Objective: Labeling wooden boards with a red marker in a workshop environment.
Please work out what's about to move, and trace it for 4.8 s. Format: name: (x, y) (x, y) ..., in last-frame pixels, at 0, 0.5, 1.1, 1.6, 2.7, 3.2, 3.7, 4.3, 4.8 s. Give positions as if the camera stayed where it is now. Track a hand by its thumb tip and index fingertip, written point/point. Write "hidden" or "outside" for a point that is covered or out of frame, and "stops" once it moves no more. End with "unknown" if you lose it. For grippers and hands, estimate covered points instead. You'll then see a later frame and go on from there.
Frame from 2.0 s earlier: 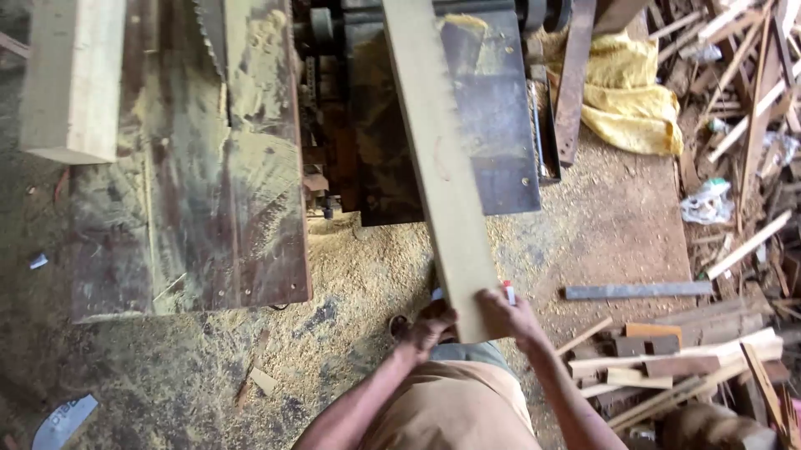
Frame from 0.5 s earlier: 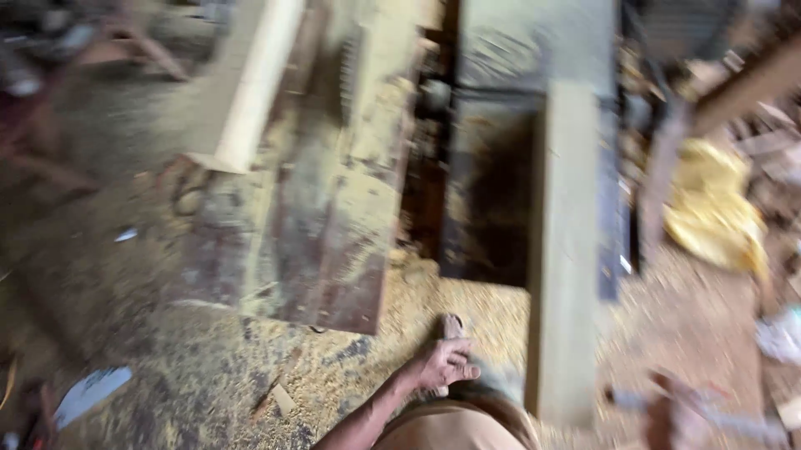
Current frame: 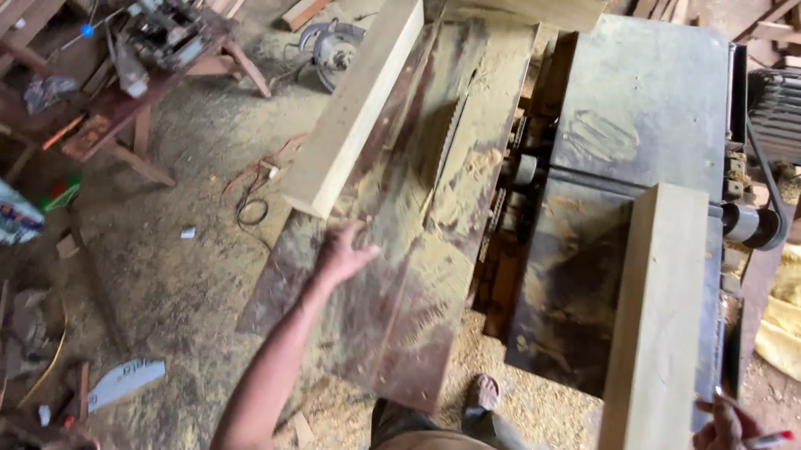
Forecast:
pale squared wooden beam: (357, 100) (344, 93) (312, 264) (345, 300) (365, 312) (378, 322) (365, 312) (322, 322) (350, 325)
white marker with red end: (770, 440) (599, 404) (380, 398) (398, 434) outside outside outside (315, 377) (321, 394)
left hand: (377, 248)/(363, 223) (330, 181)/(315, 149) (327, 398)/(294, 363) (337, 430)/(330, 406) outside/(301, 425) outside outside/(330, 437) (250, 449)/(267, 428) (244, 434)/(268, 402)
right hand: (721, 396)/(712, 393) (557, 401)/(557, 371) (367, 412)/(366, 392) (377, 444)/outside outside outside outside (294, 386)/(344, 345) (308, 399)/(352, 368)

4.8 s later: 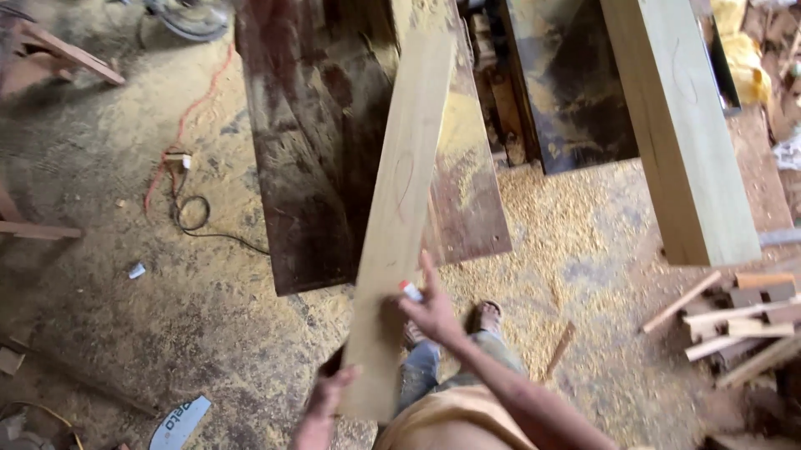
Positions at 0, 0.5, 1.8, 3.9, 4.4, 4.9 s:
pale squared wooden beam: (398, 219) (412, 193) (402, 183) (537, 207) stops
white marker with red end: (411, 291) (481, 271) (444, 237) (479, 220) (462, 214) (294, 7)
left hand: (358, 369)/(357, 337) (456, 364)/(447, 332) (455, 360)/(429, 337) unknown
right hand: (403, 301)/(424, 254) (466, 277)/(472, 252) (457, 238)/(446, 219) (482, 226)/(483, 205) (427, 226)/(423, 238) (297, 12)/outside

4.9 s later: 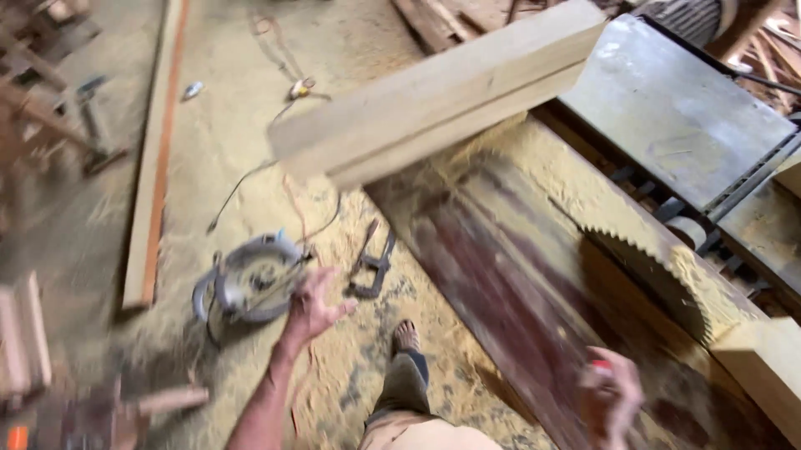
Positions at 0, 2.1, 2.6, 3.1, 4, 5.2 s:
pale squared wooden beam: (432, 85) (501, 359) outside outside outside outside
white marker with red end: (601, 368) (481, 393) outside outside outside hidden
right hand: (606, 371)/(596, 353) (501, 375)/(494, 360) outside outside outside unknown

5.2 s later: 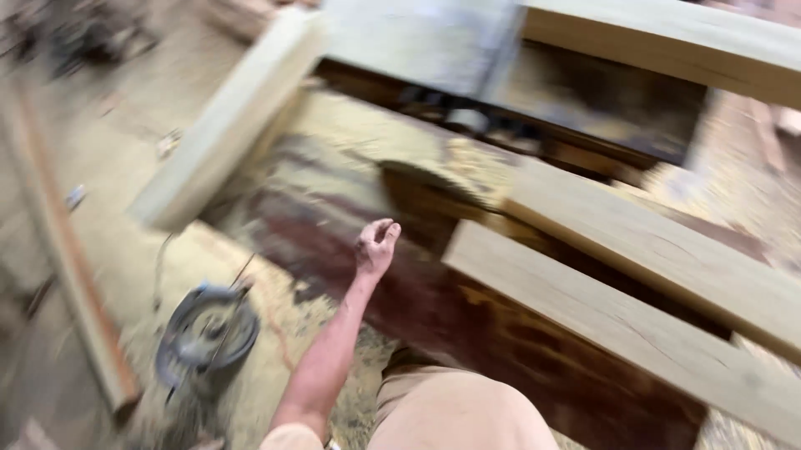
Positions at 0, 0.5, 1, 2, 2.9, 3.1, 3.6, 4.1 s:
pale squared wooden beam: (232, 119) (212, 97) (184, 129) (262, 177) (564, 363) (584, 382) (616, 406) (617, 398)
white marker with red end: hidden hidden (379, 234) (342, 293) outside outside outside hidden
left hand: (396, 225)/(390, 223) (184, 201)/(145, 174) (244, 244)/(193, 226) (276, 185)/(315, 164) (544, 375)/(599, 352) (556, 406)/(606, 397) (409, 346)/(444, 301) (459, 359)/(467, 303)

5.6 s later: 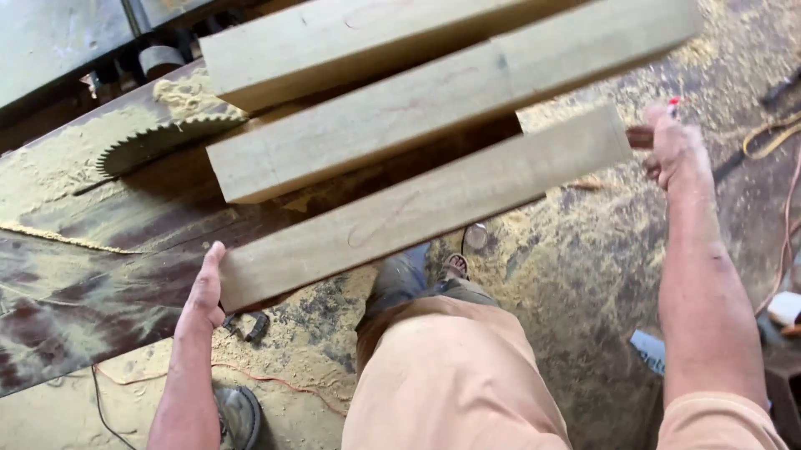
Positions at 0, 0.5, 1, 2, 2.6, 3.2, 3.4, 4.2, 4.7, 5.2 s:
white marker with red end: (671, 110) (622, 109) (652, 124) (679, 156) (569, 293) (739, 244) outside outside outside outside
left hand: (216, 242)/(228, 252) (213, 229)/(228, 226) (221, 289)/(206, 257) (220, 275)/(229, 272) (450, 314)/(452, 293) (698, 258)/(700, 248) outside outside outside outside
right hand: (655, 108)/(630, 139) (644, 83)/(637, 103) (612, 163)/(609, 172) (661, 159)/(639, 145) (571, 282)/(557, 277) (715, 243)/(688, 239) (794, 249)/(767, 251) outside outside outside

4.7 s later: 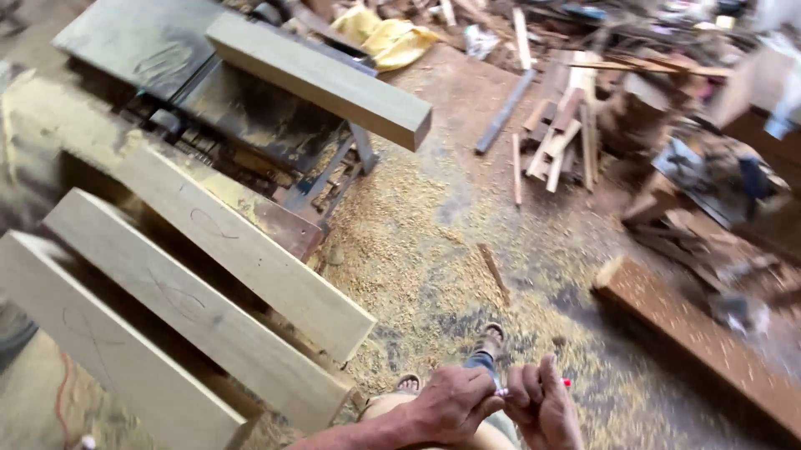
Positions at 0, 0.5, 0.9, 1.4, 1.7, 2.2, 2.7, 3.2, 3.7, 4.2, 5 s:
pale squared wooden beam: (319, 79) (319, 79) (319, 79) (319, 79) (319, 79) (322, 133) (332, 130) (331, 130) (339, 124) (344, 125) (346, 122)
white marker with red end: (536, 389) (591, 191) (526, 69) (463, 32) (444, 9) outside (289, 2) (280, 78) (261, 19) (263, 24) (267, 25)
left hand: (502, 404)/(480, 402) (502, 282)/(505, 300) (409, 171)/(414, 191) (379, 102)/(383, 117) (373, 76)/(374, 97) (370, 64)/(371, 83) (333, 61)/(340, 73) (330, 72)/(331, 76) (336, 81)/(342, 86) stops
right hand: (550, 359)/(536, 401) (598, 160)/(605, 201) (552, 52)/(526, 61) (456, 28)/(455, 33) (430, 3)/(415, 16) (349, 0)/(353, 6) (277, 7)/(277, 15) (270, 79)/(267, 81) (247, 31)/(247, 37) (254, 34)/(255, 39) (258, 35)/(257, 37)

